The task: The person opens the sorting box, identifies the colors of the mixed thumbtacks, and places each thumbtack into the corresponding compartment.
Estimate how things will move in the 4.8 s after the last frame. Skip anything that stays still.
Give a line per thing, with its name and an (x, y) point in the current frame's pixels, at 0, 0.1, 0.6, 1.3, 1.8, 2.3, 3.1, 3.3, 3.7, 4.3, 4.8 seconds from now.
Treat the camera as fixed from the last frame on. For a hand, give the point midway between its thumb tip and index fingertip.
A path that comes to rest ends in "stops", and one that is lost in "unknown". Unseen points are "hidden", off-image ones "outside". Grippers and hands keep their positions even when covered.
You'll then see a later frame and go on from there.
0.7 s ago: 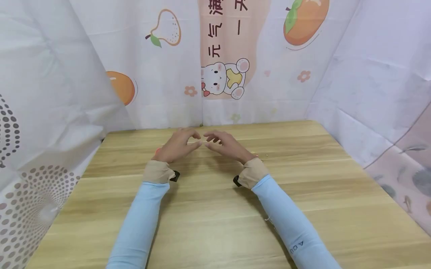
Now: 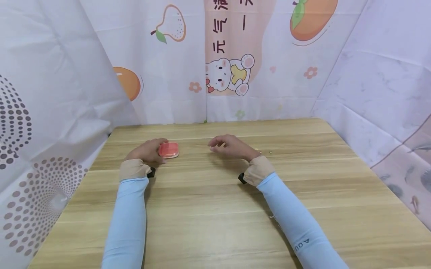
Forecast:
orange compartment box with clear hinged lid: (168, 150) (169, 150) (181, 152) (205, 163) (215, 171) stops
left hand: (170, 151) (169, 151) (183, 154) (204, 166) (215, 174) stops
right hand: (214, 147) (214, 149) (218, 149) (224, 148) (225, 147) (228, 169) (226, 173) (226, 174) (226, 173) (229, 172) (228, 168)

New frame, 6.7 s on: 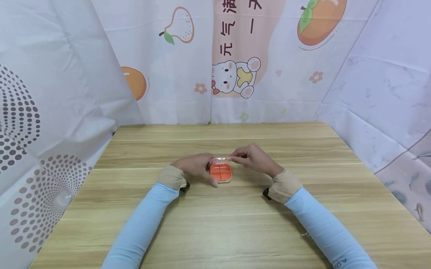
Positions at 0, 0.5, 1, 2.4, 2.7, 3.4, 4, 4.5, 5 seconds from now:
right hand: (234, 160) (234, 156) (234, 154) (236, 151) (240, 152) (250, 152) (259, 150) (265, 152) (268, 153)

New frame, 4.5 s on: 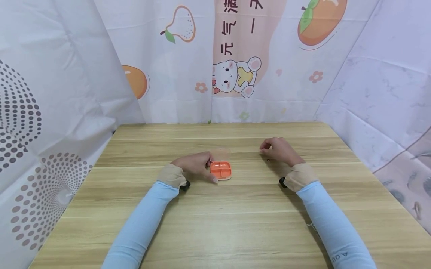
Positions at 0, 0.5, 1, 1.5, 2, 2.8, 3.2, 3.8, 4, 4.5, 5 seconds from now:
small metallic thumbtack: hidden (263, 154) (264, 154) (265, 153) (267, 153) (266, 136) (262, 137) (259, 146) (258, 146) (255, 147) (252, 150)
right hand: (265, 151) (268, 153) (268, 154) (271, 154) (273, 154) (274, 137) (270, 139) (264, 145) (263, 146) (260, 147) (257, 150)

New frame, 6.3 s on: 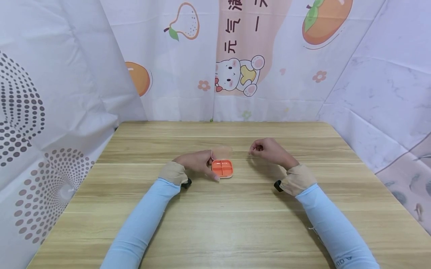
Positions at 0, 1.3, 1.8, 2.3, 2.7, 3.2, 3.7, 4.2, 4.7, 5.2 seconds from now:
small metallic thumbtack: (249, 153) (242, 157) (241, 159) (239, 160) (237, 161) (235, 163) (234, 164) (232, 164) (230, 165) (226, 168)
right hand: (254, 153) (248, 158) (246, 159) (243, 161) (242, 162) (240, 163) (238, 164) (235, 166) (234, 167) (231, 169)

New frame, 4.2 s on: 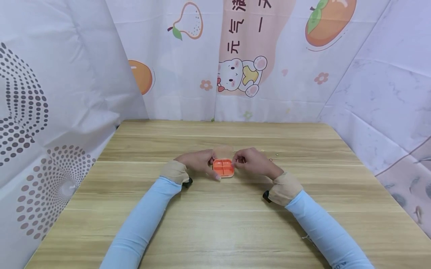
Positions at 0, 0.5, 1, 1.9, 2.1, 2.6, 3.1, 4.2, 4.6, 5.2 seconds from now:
small metallic thumbtack: (233, 164) (231, 165) (228, 168) (223, 170) stops
right hand: (237, 165) (235, 167) (232, 169) (229, 172) (228, 172) (227, 172) (227, 173) (232, 166) (237, 162) (243, 159)

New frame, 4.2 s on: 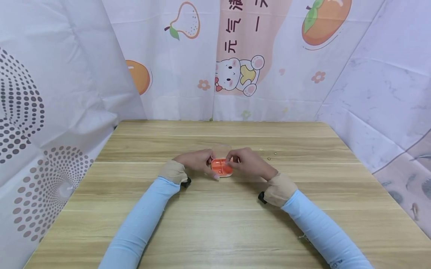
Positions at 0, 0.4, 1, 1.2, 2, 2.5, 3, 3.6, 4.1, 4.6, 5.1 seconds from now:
right hand: (230, 165) (235, 161) (242, 159) (243, 158) (249, 156) (254, 154) (257, 154) (262, 153) (269, 151) (272, 151) (275, 150)

